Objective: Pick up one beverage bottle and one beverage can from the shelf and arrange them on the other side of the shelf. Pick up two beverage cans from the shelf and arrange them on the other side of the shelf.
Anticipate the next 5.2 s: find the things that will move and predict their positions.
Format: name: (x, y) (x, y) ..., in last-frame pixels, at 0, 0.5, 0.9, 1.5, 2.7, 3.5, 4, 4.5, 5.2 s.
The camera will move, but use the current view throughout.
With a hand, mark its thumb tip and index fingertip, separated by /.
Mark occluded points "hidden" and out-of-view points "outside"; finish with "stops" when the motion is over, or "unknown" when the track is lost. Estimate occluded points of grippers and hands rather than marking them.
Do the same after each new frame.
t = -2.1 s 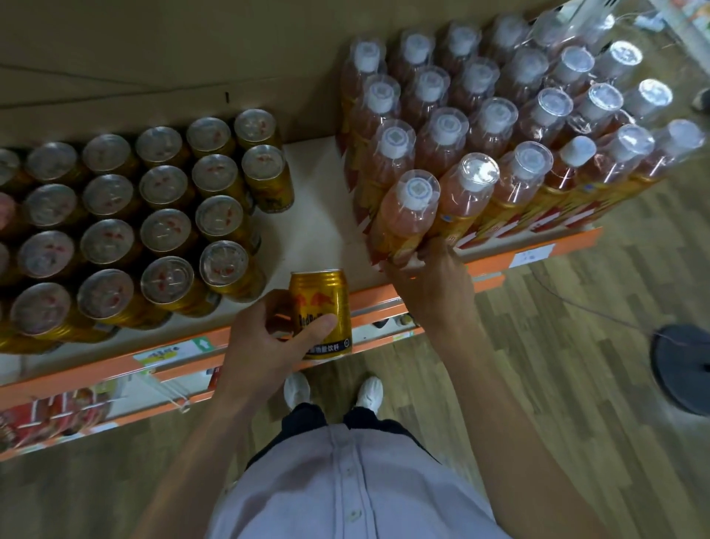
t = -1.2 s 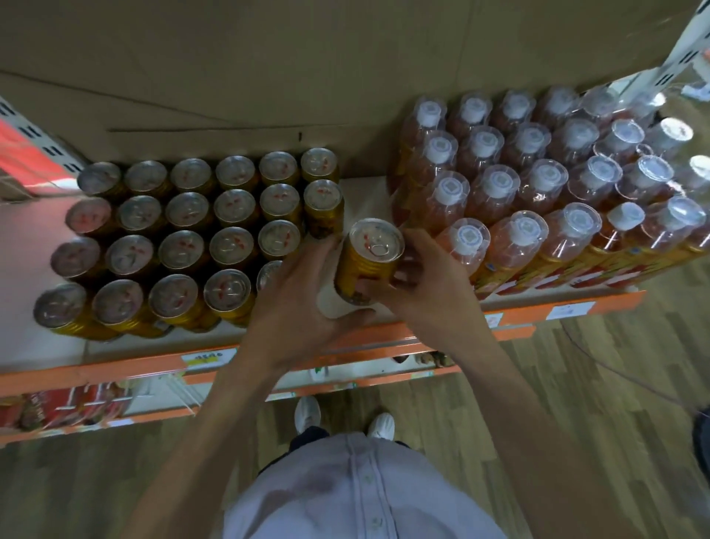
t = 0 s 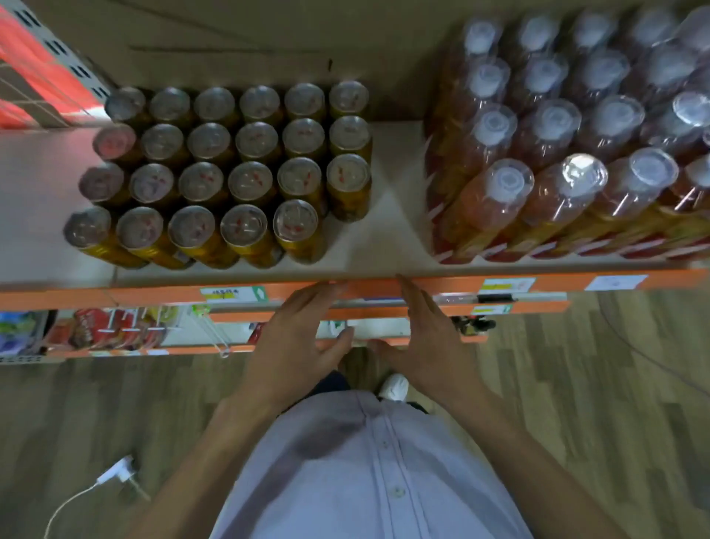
left hand: (352, 330)/(349, 284) (321, 425)/(313, 375) (151, 514)/(138, 457) outside outside outside outside outside outside
right hand: (366, 341)/(397, 274) (347, 414)/(352, 349) (186, 479)/(197, 409) outside outside outside outside outside outside

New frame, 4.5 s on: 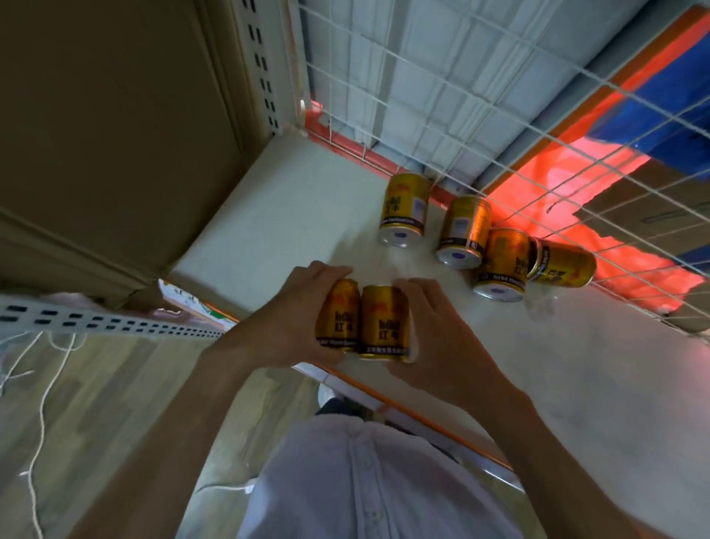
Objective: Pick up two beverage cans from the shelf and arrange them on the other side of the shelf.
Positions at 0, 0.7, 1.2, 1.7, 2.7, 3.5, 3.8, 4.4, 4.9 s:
gold Red Bull can: (338, 316) (358, 335) outside outside outside outside outside outside outside
gold Red Bull can: (384, 322) (406, 335) outside outside outside outside outside outside outside
left hand: (347, 356)/(354, 268) (367, 340)/(327, 304) outside/(540, 502) outside outside outside outside outside outside
right hand: (384, 362)/(392, 283) (391, 330)/(407, 331) outside/(633, 530) outside outside outside outside outside outside

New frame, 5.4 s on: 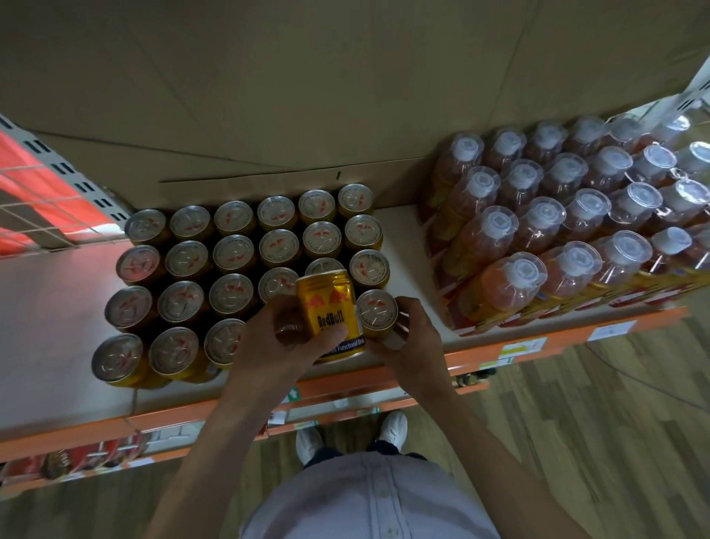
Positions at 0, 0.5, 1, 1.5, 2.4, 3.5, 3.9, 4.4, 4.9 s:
gold Red Bull can: (330, 315) (362, 277) (398, 194) (395, 200) stops
left hand: (343, 332)/(321, 309) (388, 309)/(348, 256) (380, 271)/(366, 208) (373, 277)/(357, 227) (371, 340)/(351, 287) outside outside outside outside
right hand: (366, 344)/(389, 305) (371, 292)/(380, 256) (379, 219)/(408, 184) (385, 221)/(407, 191) (374, 336)/(379, 274) outside outside outside outside

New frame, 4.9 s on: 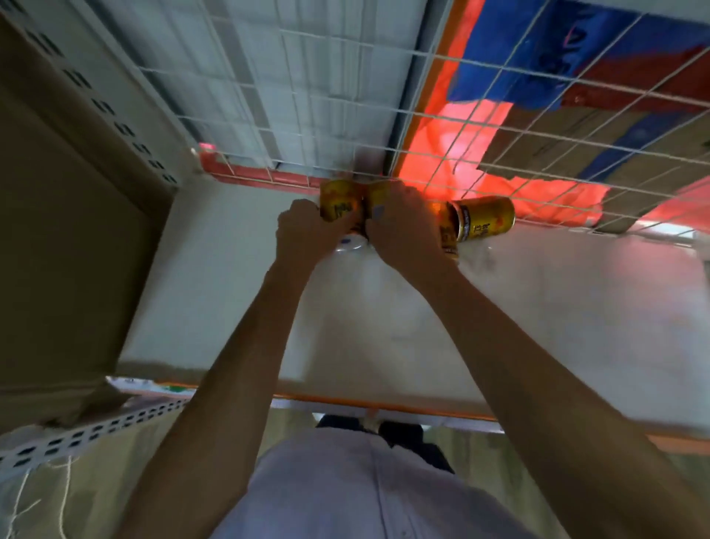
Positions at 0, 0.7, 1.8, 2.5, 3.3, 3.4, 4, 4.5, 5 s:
gold Red Bull can: (343, 209) (296, 323) outside outside outside outside outside outside outside
gold Red Bull can: (383, 202) (345, 291) outside outside outside outside outside outside outside
left hand: (357, 210)/(321, 229) (314, 334)/(291, 322) outside/(520, 499) outside outside outside outside outside outside
right hand: (377, 216)/(390, 194) (326, 318)/(365, 269) outside outside outside outside outside outside outside

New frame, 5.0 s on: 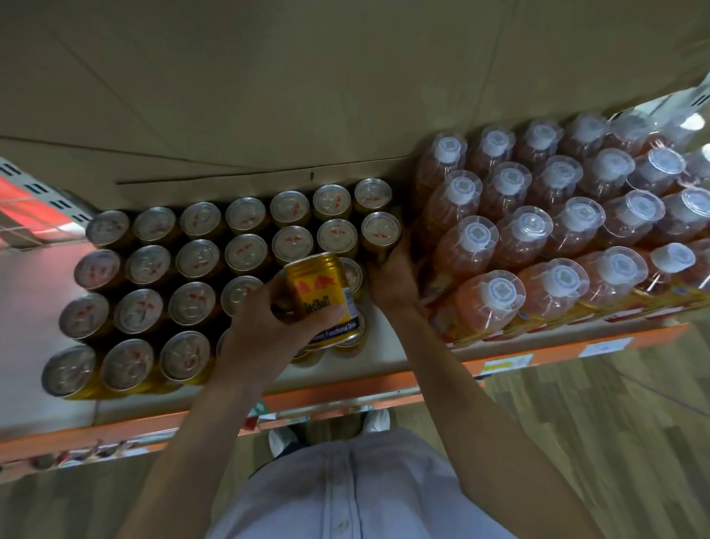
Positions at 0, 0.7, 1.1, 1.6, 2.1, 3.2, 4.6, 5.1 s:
gold Red Bull can: (324, 300) (364, 284) (394, 272) (387, 274) stops
left hand: (341, 308)/(327, 294) (381, 325)/(346, 261) (370, 325)/(348, 249) (352, 344)/(331, 279) (250, 405)/(230, 341) outside outside outside
right hand: (358, 253)/(392, 225) (356, 322)/(376, 270) (388, 301)/(409, 250) (375, 301)/(408, 260) (281, 383)/(298, 323) outside outside outside

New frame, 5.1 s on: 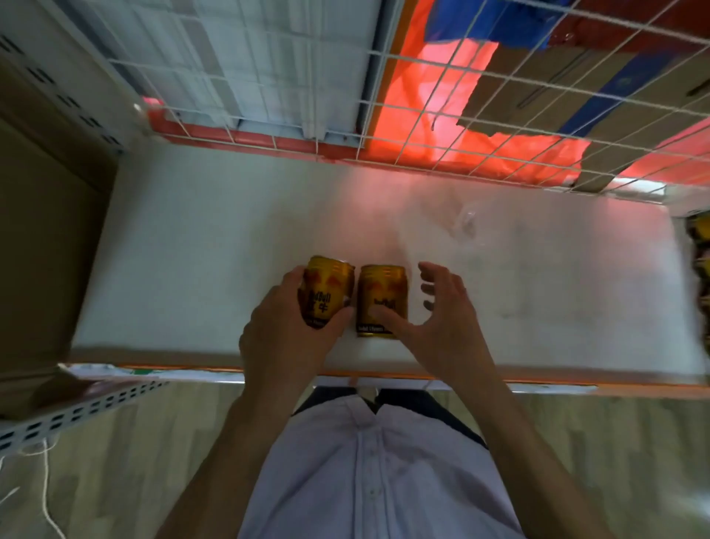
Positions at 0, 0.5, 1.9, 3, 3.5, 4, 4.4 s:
gold Red Bull can: (326, 291) (330, 308) outside outside outside outside outside
gold Red Bull can: (382, 300) (381, 310) outside outside outside outside outside
left hand: (355, 304)/(304, 261) (352, 305)/(309, 278) outside outside outside outside outside
right hand: (373, 309)/(412, 263) (368, 312)/(389, 302) outside outside outside outside outside

